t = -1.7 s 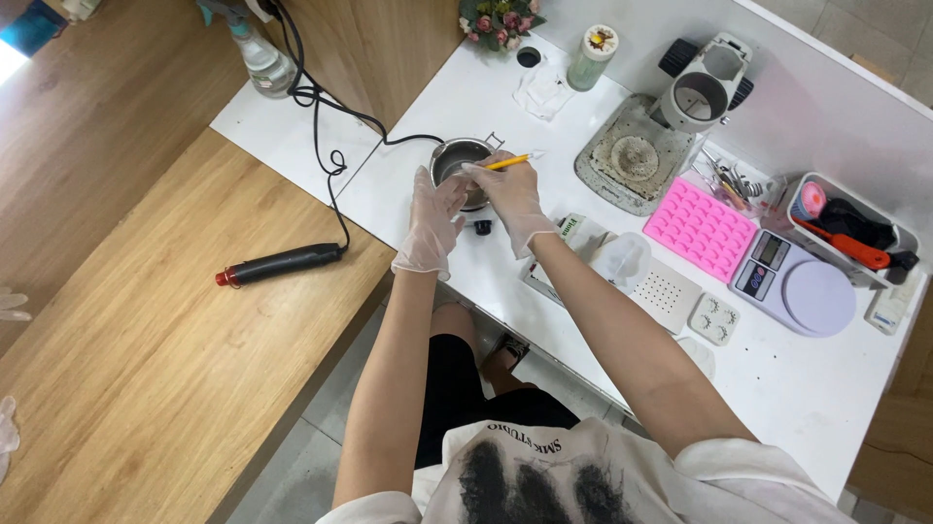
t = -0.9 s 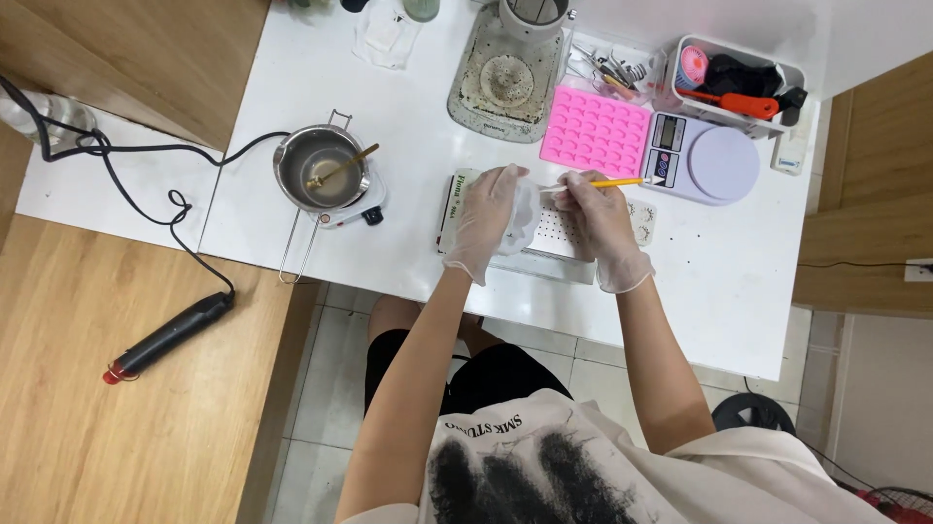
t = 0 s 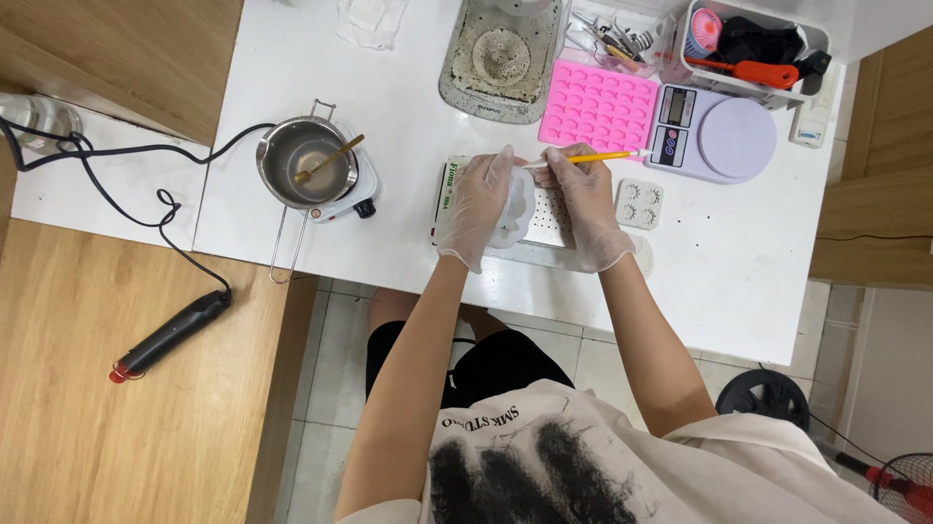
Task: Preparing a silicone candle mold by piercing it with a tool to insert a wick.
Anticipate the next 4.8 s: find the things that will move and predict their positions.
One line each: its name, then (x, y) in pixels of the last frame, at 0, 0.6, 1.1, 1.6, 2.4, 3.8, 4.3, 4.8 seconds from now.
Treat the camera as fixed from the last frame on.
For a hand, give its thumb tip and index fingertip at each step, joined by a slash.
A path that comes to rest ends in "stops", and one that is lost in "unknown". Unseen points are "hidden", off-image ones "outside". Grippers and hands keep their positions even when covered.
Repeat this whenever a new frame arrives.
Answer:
yellow pen-like tool: (590, 159) (308, 172) (281, 188) (512, 156) (532, 144) (529, 120) (600, 136) (596, 57)
left hand: (508, 151)/(519, 164) (266, 169)/(319, 151) (262, 205)/(298, 192) (475, 178)/(480, 162) (486, 179)/(500, 165) (284, 258)/(271, 246) (259, 313)/(248, 304) (269, 305)/(254, 294)
right hand: (550, 151)/(548, 160) (333, 141)/(343, 152) (307, 178)/(318, 179) (539, 143)/(532, 156) (524, 145)/(520, 154) (577, 117)/(564, 140) (586, 132)/(583, 146) (577, 73)/(571, 85)

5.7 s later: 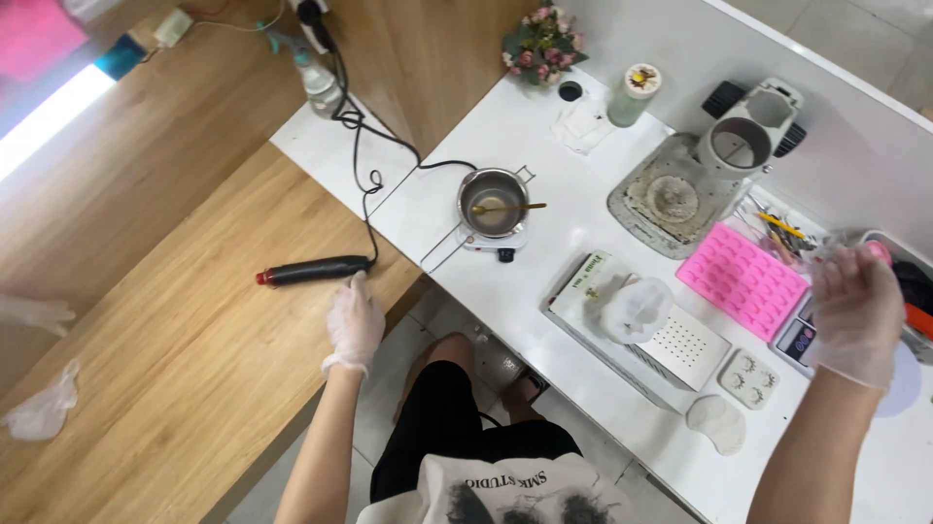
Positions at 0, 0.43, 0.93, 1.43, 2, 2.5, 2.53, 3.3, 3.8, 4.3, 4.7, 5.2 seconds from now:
black heat gun with red tip: (313, 271) (336, 251) (331, 280) (408, 272) (627, 320) (750, 384) (751, 377) (565, 427) (578, 447) (501, 418) (510, 400) (548, 349)
left hand: (371, 296)/(360, 276) (357, 269)/(348, 233) (361, 270)/(341, 259) (396, 218)/(427, 210) (667, 326)/(627, 246) outside/(536, 410) outside/(490, 451) (476, 411)/(457, 279) (543, 339)/(554, 280) (523, 328)/(538, 283) (510, 294)/(542, 260) (533, 273)/(529, 244)
right hand: (871, 261)/(856, 251) (882, 341)/(862, 345) (879, 467)/(841, 455) (552, 382)/(565, 333) (582, 332)/(667, 266) (715, 317)/(804, 264) (740, 309)/(795, 258) (555, 349)/(609, 282) (552, 344)/(551, 291) (521, 383)/(583, 284) (582, 336)/(523, 351) (523, 341)/(576, 305)

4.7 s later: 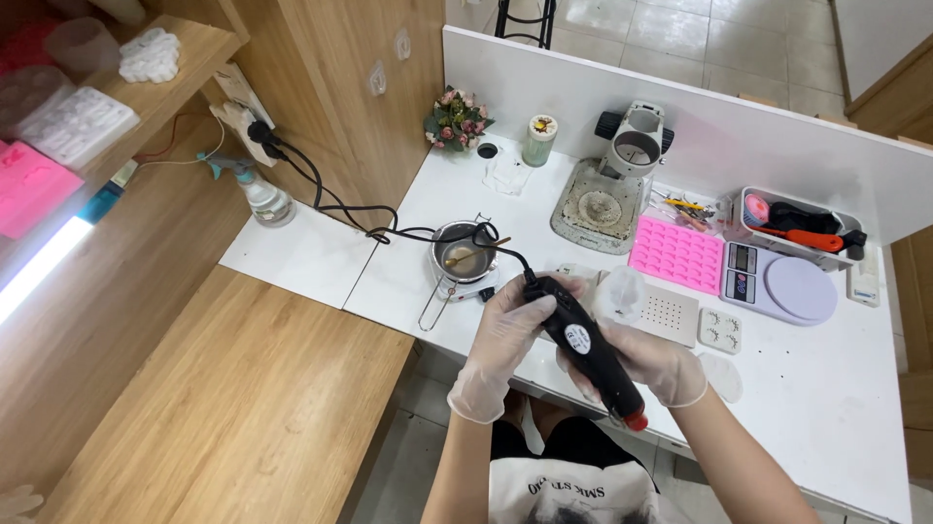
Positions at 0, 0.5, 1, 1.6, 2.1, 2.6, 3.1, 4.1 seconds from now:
black heat gun with red tip: (588, 351) (589, 333) (572, 382) (575, 338) (584, 384) (563, 374) (568, 353) (588, 365)
left hand: (553, 301)/(560, 279) (552, 300)/(534, 296) (555, 327)/(552, 308) (544, 299)/(532, 298) (532, 320)/(534, 309) (522, 298)/(536, 288) (559, 313)/(556, 309) (577, 330)/(573, 314)
right hand: (602, 319)/(566, 361) (562, 356)/(583, 321) (568, 360)/(551, 361) (560, 355)/(578, 330) (563, 364)/(566, 360) (554, 368)/(547, 360) (569, 376)/(580, 325) (583, 386)/(606, 340)

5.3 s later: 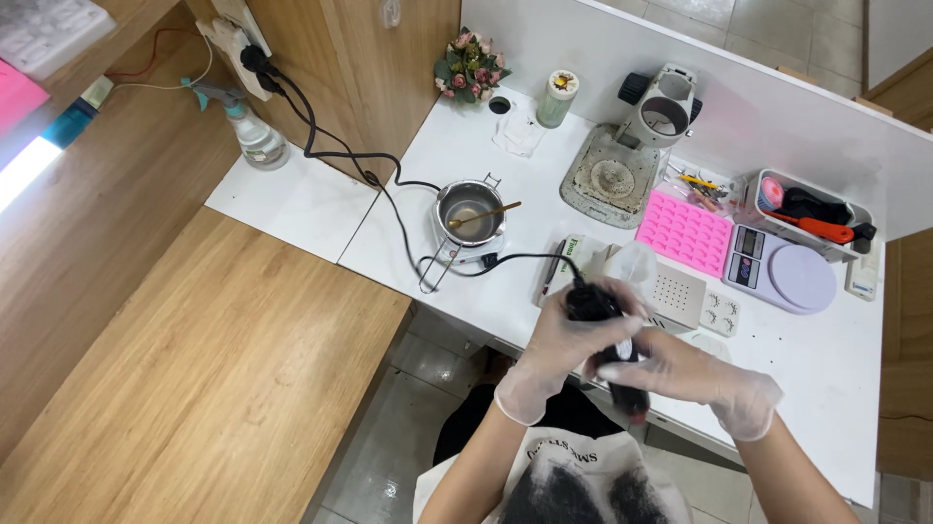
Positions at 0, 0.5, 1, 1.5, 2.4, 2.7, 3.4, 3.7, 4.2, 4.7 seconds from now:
black heat gun with red tip: (612, 349) (624, 321) (621, 359) (641, 334) (683, 374) (686, 379) (706, 320) (666, 387) (705, 363) (842, 335)
left hand: (628, 323)/(624, 300) (630, 305)/(609, 273) (631, 344)/(632, 318) (635, 337)/(631, 272) (678, 361)/(697, 318) (638, 316)/(670, 281) (672, 302)/(673, 284) (681, 340)/(687, 326) (594, 293)/(644, 269) (575, 282)/(596, 264)
right hand: (611, 367)/(612, 335) (622, 341)/(613, 327) (624, 376)/(631, 318) (637, 385)/(627, 325) (680, 419)/(656, 403) (704, 334)/(641, 365) (682, 325)/(693, 290) (665, 398)/(639, 366) (715, 347)/(667, 346) (801, 339)/(818, 298)

